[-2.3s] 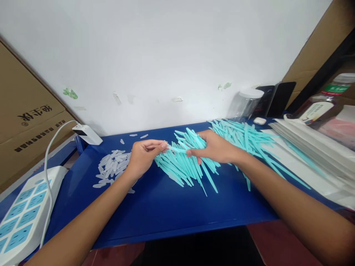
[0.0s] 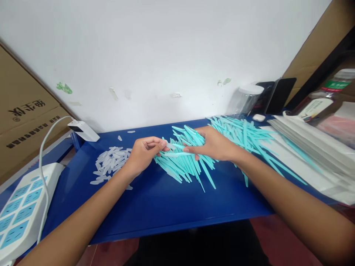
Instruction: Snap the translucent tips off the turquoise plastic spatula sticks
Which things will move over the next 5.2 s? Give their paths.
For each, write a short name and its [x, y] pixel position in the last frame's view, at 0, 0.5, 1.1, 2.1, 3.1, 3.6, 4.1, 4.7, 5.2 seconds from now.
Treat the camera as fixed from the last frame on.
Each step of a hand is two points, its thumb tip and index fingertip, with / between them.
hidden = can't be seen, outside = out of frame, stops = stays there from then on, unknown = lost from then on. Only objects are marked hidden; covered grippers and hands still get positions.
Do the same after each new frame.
bunch of turquoise plastic sticks: [196, 141] [194, 142] [200, 135] [202, 132] [194, 141] stops
translucent plastic tip: [168, 146] [173, 150] [161, 137] hidden hidden hidden hidden hidden hidden
translucent plastic tip: [131, 132] [131, 132] [131, 132] [133, 132] [166, 139] [163, 137] [160, 139] [166, 143] [170, 140]
left hand: [168, 142]/[168, 146] [175, 148]/[172, 153] [158, 132]/[160, 139] [132, 136]/[137, 134] [167, 142]/[170, 139] [166, 139]/[166, 141] [165, 138]/[164, 138] [165, 138]/[167, 142] [168, 143]/[169, 142]
right hand: [184, 152]/[188, 150] [179, 157]/[189, 152] [185, 142]/[190, 141] [188, 138]/[191, 134] [182, 151]/[183, 148] [181, 151]/[184, 151] [182, 152]/[183, 152] [182, 155]/[182, 155] [183, 155]/[181, 154]

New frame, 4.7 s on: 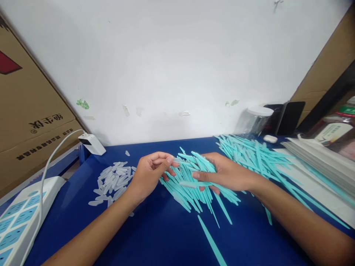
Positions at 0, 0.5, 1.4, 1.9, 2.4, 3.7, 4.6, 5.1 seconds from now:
bunch of turquoise plastic sticks: [206, 167] [207, 166] [208, 166] [205, 169] [207, 164] [218, 150] [214, 152] [208, 161]
translucent plastic tip: hidden hidden hidden hidden hidden [143, 166] [151, 161] [162, 149]
left hand: [174, 158]/[175, 161] [178, 163]/[178, 161] [174, 159]/[174, 162] [179, 163]/[178, 171] [172, 155]/[170, 161] [141, 163]/[137, 161] [156, 159]/[152, 163] [165, 150]/[164, 152]
right hand: [193, 180]/[192, 178] [195, 179]/[191, 176] [195, 179]/[195, 178] [193, 184]/[197, 183] [195, 176]/[199, 177] [202, 149]/[210, 159] [200, 154]/[207, 158] [195, 173]/[205, 170]

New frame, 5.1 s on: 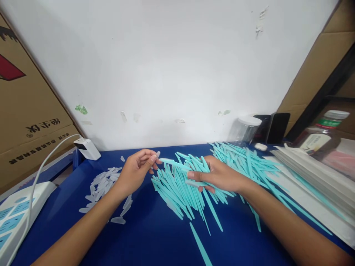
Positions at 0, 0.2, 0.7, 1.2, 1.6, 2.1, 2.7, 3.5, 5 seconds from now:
bunch of turquoise plastic sticks: [201, 168] [199, 170] [198, 174] [196, 181] [196, 179] [200, 177] [198, 179] stops
translucent plastic tip: [158, 155] [156, 154] [163, 161] [168, 168] [170, 168] [170, 166] [170, 166] [170, 165] hidden
left hand: [160, 156]/[160, 159] [160, 155]/[160, 155] [162, 160]/[162, 159] [168, 170]/[168, 165] [169, 170]/[169, 165] [168, 168]/[168, 163] [169, 169]/[169, 164] [169, 168]/[168, 163] [173, 173]/[173, 170]
right hand: [188, 179]/[198, 177] [188, 182]/[200, 185] [186, 190]/[195, 194] [184, 197]/[198, 197] [186, 197]/[204, 198] [188, 190]/[203, 195] [187, 195]/[203, 198] [188, 190]/[203, 195] [185, 190]/[208, 198]

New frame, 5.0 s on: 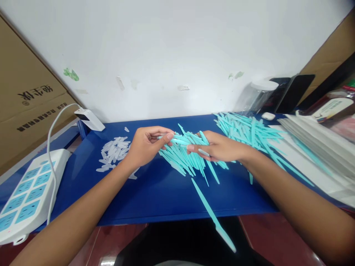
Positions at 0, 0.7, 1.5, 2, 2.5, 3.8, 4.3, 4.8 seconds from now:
bunch of turquoise plastic sticks: [199, 142] [200, 143] [201, 142] [208, 134] [210, 133] [292, 91] [302, 89] [279, 90]
turquoise spatula stick: [176, 140] [179, 140] [180, 139] [176, 131] [178, 133] [211, 118] [234, 117] hidden
left hand: [176, 138]/[175, 136] [175, 140]/[174, 141] [175, 140]/[174, 140] [167, 130]/[165, 136] [167, 130]/[165, 136] [212, 117]/[207, 121] [228, 113]/[219, 121] [222, 111]/[220, 109]
right hand: [188, 153]/[208, 159] [188, 155]/[198, 157] [189, 150]/[198, 154] [192, 137]/[195, 143] [193, 135]/[194, 143] [292, 82]/[280, 88] [303, 83]/[288, 88] [269, 85]/[259, 93]

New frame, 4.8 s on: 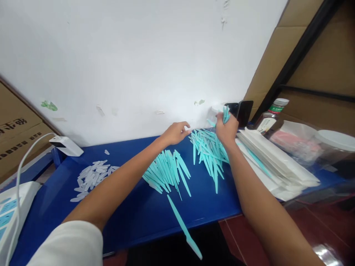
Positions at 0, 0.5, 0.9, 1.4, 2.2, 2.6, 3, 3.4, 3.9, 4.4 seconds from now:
bunch of turquoise plastic sticks: [226, 116] [174, 152] [179, 146] [182, 141] [183, 138] [201, 125] [222, 119] [196, 130] [191, 133] [192, 131]
turquoise spatula stick: hidden hidden [164, 149] [165, 142] [171, 139] [192, 126] [211, 120] [183, 135] [173, 140] [168, 138]
translucent plastic tip: [135, 159] [135, 159] [135, 159] [135, 159] hidden hidden hidden [136, 158] [140, 151] [147, 147]
left hand: [191, 133]/[190, 130] [163, 153]/[160, 163] [151, 144]/[151, 153] [167, 160]/[165, 162] [158, 151]/[157, 157] [150, 147]/[148, 145] [141, 147]/[137, 151] [137, 161]/[135, 157] [143, 151]/[143, 152] [145, 144]/[144, 146]
right hand: [219, 113]/[216, 118] [161, 160]/[170, 153] [168, 150]/[173, 152] [173, 142]/[175, 143] [177, 139]/[182, 138] [197, 128]/[202, 126] [216, 120]/[221, 120] [189, 133]/[190, 133] [181, 138]/[181, 137] [177, 136]/[180, 139]

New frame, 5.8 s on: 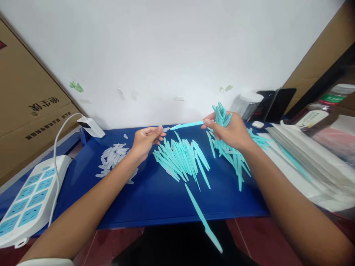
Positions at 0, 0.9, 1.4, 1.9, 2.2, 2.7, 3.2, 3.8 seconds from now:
bunch of turquoise plastic sticks: [222, 117] [218, 123] [216, 126] [216, 122] [201, 131] [206, 133] [208, 129] [204, 129]
translucent plastic tip: [166, 129] [160, 128] [160, 134] [160, 134] [157, 134] [153, 133] [150, 135] [149, 136]
left hand: [165, 128]/[164, 133] [164, 128]/[163, 133] [164, 133]/[160, 139] [162, 134]/[159, 139] [158, 134]/[156, 138] [155, 133]/[151, 138] [152, 137]/[149, 139] [151, 138]/[147, 139]

